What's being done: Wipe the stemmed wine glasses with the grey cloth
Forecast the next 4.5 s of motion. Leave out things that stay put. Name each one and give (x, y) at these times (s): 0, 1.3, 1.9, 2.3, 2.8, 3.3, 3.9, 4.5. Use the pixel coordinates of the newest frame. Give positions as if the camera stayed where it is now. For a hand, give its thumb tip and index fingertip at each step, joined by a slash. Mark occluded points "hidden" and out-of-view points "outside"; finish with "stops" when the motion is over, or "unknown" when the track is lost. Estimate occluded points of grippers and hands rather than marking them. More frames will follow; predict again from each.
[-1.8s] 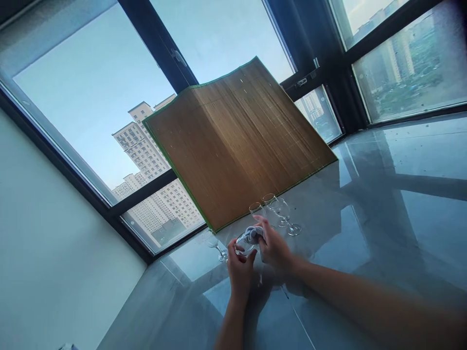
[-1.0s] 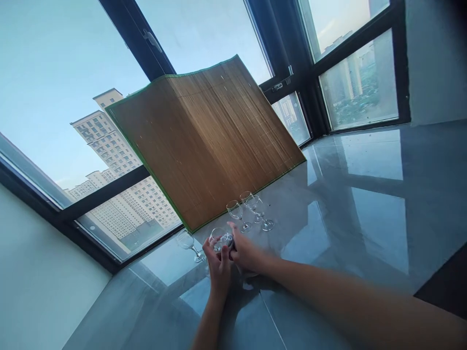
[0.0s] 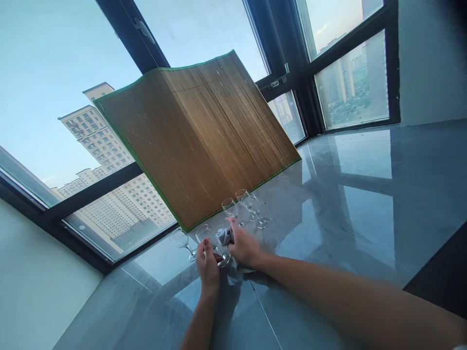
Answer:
grey cloth: (225, 238) (223, 257) (225, 267) (230, 255) (232, 247) (219, 242) (227, 245) (223, 244)
clear stemmed wine glass: (207, 242) (213, 236) (220, 231) (230, 221) (236, 217) stops
clear stemmed wine glass: (182, 242) (182, 242) (183, 243) (186, 242) (186, 243) (205, 245) (212, 243) (207, 243)
left hand: (206, 238)/(211, 240) (195, 244)/(203, 245) (193, 248)/(182, 247) (195, 246)/(188, 244) (196, 246)/(187, 245) (209, 249)/(203, 237) (214, 254)/(213, 235) (211, 254)/(208, 237)
right hand: (231, 245)/(226, 221) (224, 261)/(213, 249) (232, 266)/(223, 259) (236, 254)/(231, 247) (237, 247)/(233, 240) (226, 245)/(215, 230) (231, 242)/(219, 225) (227, 245)/(219, 225)

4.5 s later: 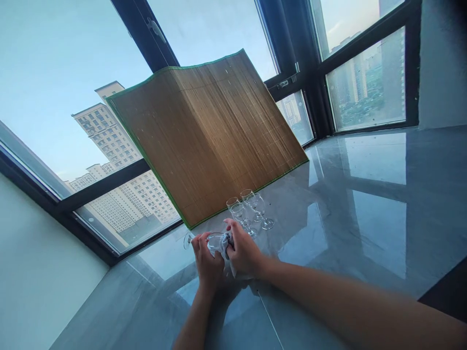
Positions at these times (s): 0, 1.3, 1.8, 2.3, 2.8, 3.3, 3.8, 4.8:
left hand: (214, 252)/(212, 235) (216, 255)/(215, 237) (224, 255)/(218, 231) (222, 249)/(219, 232) (227, 251)/(218, 236) (231, 253)/(220, 238) (227, 254)/(223, 239) (223, 254)/(222, 241)
right hand: (231, 244)/(224, 223) (230, 258)/(216, 232) (231, 248)/(220, 231) (229, 250)/(217, 233) (226, 250)/(218, 228) (225, 249)/(218, 227) (227, 247)/(219, 229) (227, 243)/(220, 228)

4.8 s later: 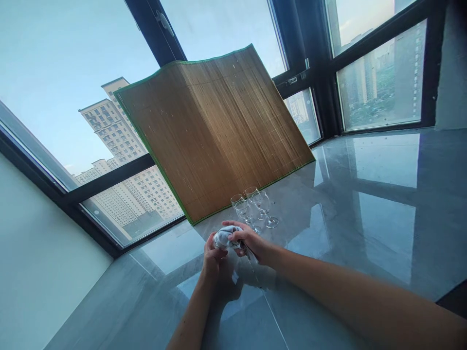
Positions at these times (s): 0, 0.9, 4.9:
grey cloth: (228, 236) (227, 235) (161, 273)
clear stemmed wine glass: (221, 239) (220, 238) (254, 226)
left hand: (226, 250)/(226, 237) (224, 249)/(222, 235) (254, 255)/(253, 243)
right hand: (232, 239)/(224, 224) (232, 237)/(222, 224) (171, 295)/(159, 253)

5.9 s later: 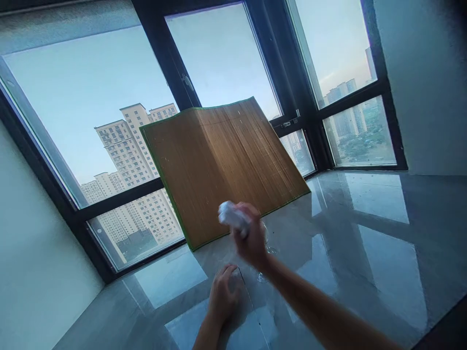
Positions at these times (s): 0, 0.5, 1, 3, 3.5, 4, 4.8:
grey cloth: (232, 216) (280, 218) (278, 219) stops
clear stemmed wine glass: (249, 245) (249, 245) (249, 245) (234, 248) stops
clear stemmed wine glass: (255, 256) (255, 256) (255, 256) (234, 259) (231, 264) (231, 266) (235, 263)
clear stemmed wine glass: (241, 233) (241, 233) (241, 233) (229, 238) stops
left hand: (239, 280)/(239, 268) (249, 284)/(245, 271) (253, 266)/(231, 247) (252, 270)/(249, 259) (250, 279)/(247, 264) (250, 286)/(250, 267) (261, 281)/(255, 259)
right hand: (235, 227)/(238, 208) (282, 222)/(285, 213) (280, 224)/(282, 214) (278, 225)/(279, 216) stops

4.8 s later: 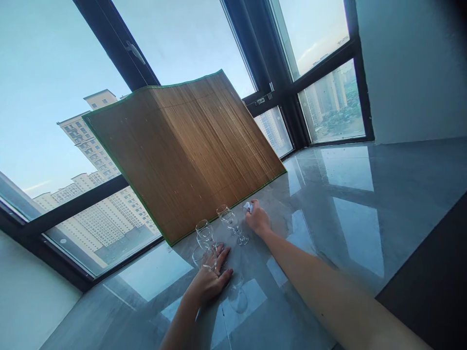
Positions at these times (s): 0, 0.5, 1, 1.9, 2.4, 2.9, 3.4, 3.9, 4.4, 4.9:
clear stemmed wine glass: (206, 241) (198, 245) (158, 272) (156, 276) stops
clear stemmed wine glass: (202, 259) (196, 263) (152, 289) (149, 295) (141, 302) (134, 310) (140, 309) stops
clear stemmed wine glass: (204, 231) (197, 235) (160, 263) stops
left hand: (232, 270)/(229, 248) (221, 271)/(217, 252) (181, 290)/(183, 272) (180, 300)/(182, 279) (171, 306)/(174, 288) (165, 315)/(164, 303) outside/(150, 349) (156, 347)/(161, 345) (246, 270)/(239, 247) (247, 237)/(243, 229)

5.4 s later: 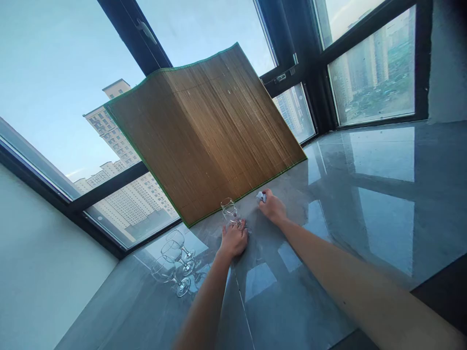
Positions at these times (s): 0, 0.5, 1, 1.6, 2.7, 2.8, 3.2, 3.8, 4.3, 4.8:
clear stemmed wine glass: (166, 275) (166, 275) (166, 275) (166, 275) (166, 275) (166, 275) (166, 275) (168, 280) (168, 280) (160, 287)
clear stemmed wine glass: (228, 207) (211, 218) (195, 228) (194, 231) stops
clear stemmed wine glass: (232, 215) (214, 227) (196, 239) (194, 242) stops
left hand: (246, 229)/(246, 221) (229, 241)/(229, 231) (212, 251)/(212, 241) (211, 256)/(209, 251) (146, 290)/(145, 286) (142, 292)/(147, 284) (149, 280)/(151, 276) (154, 275)/(166, 268) (155, 276)/(169, 264) (140, 290)/(170, 278)

